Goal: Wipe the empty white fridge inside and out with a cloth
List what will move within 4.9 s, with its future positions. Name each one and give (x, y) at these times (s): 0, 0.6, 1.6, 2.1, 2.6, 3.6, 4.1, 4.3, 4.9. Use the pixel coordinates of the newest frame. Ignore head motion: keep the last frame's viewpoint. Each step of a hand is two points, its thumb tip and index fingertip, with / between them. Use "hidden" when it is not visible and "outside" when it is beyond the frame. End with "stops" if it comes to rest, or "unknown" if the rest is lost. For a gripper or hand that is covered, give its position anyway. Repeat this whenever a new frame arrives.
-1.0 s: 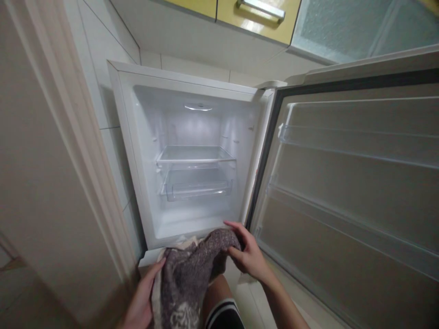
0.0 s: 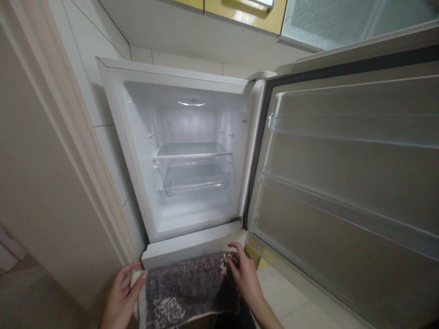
gray-brown patterned cloth: (187, 291) (188, 282) (188, 271) (215, 215) (195, 227) (198, 229) (204, 227) (227, 221) (202, 231)
left hand: (146, 269)/(139, 263) (143, 282)/(144, 266) (173, 266)/(188, 261) (158, 245)/(153, 239) (162, 246)/(163, 241) (161, 258)/(163, 248) (165, 258)/(163, 251) (162, 258)/(163, 250) (161, 258)/(162, 251)
right hand: (225, 256)/(227, 244) (236, 262)/(229, 257) (188, 279)/(195, 260) (214, 237)/(210, 218) (190, 243)/(190, 234) (192, 244)/(191, 234) (200, 239)/(200, 232) (219, 228)/(223, 224) (197, 242)/(199, 236)

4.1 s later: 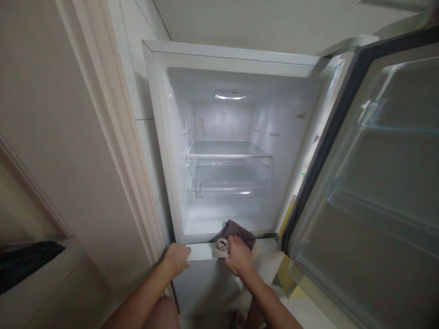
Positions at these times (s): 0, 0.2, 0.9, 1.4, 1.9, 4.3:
gray-brown patterned cloth: (233, 239) (259, 237) (230, 244) (230, 240) (232, 242) (193, 53)
right hand: (228, 253)/(228, 244) (251, 243)/(254, 240) (225, 255)/(227, 248) (219, 254)/(223, 245) (225, 254)/(228, 247) (186, 70)/(173, 32)

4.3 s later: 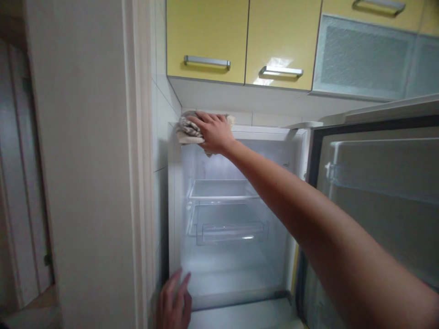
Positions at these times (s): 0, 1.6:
gray-brown patterned cloth: (202, 129) (182, 134)
right hand: (196, 139)/(190, 118) (170, 159)/(162, 140)

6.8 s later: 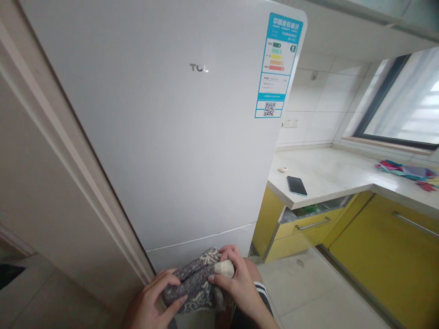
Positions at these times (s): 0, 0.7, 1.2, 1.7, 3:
gray-brown patterned cloth: (197, 283) (222, 241) (232, 225) (276, 95) (183, 181)
left hand: (184, 296)/(173, 291) (167, 239)/(164, 227) (165, 217)/(160, 207) stops

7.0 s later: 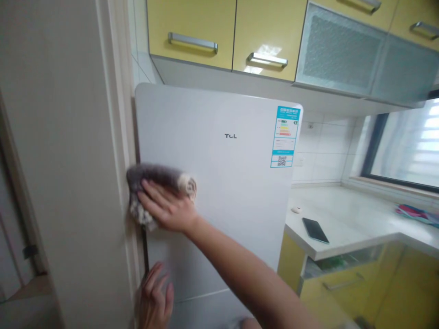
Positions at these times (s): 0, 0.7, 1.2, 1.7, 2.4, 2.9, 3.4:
gray-brown patterned cloth: (159, 192) (276, 122) (219, 276) (306, 127) (272, 212) (282, 262) (294, 194)
left hand: (167, 283)/(168, 273) (171, 277)/(155, 270) (166, 288)/(166, 277) (171, 281)/(159, 270) (167, 289)/(170, 274) (168, 289)/(167, 276) (166, 292)/(170, 280)
right hand: (150, 213)/(139, 198) (259, 138)/(268, 115) (223, 285)/(214, 282) (293, 137)/(294, 124) (269, 222)/(261, 211) (281, 256)/(279, 256) (290, 190)/(288, 186)

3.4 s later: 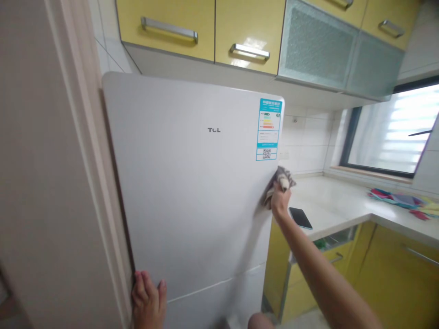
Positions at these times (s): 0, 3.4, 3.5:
gray-brown patterned cloth: (280, 185) (216, 302) (197, 306)
left hand: (157, 294)/(161, 281) (198, 287)/(195, 276) (195, 283)/(187, 275)
right hand: (275, 181)/(274, 178) (232, 275)/(223, 267) (229, 275)/(226, 257)

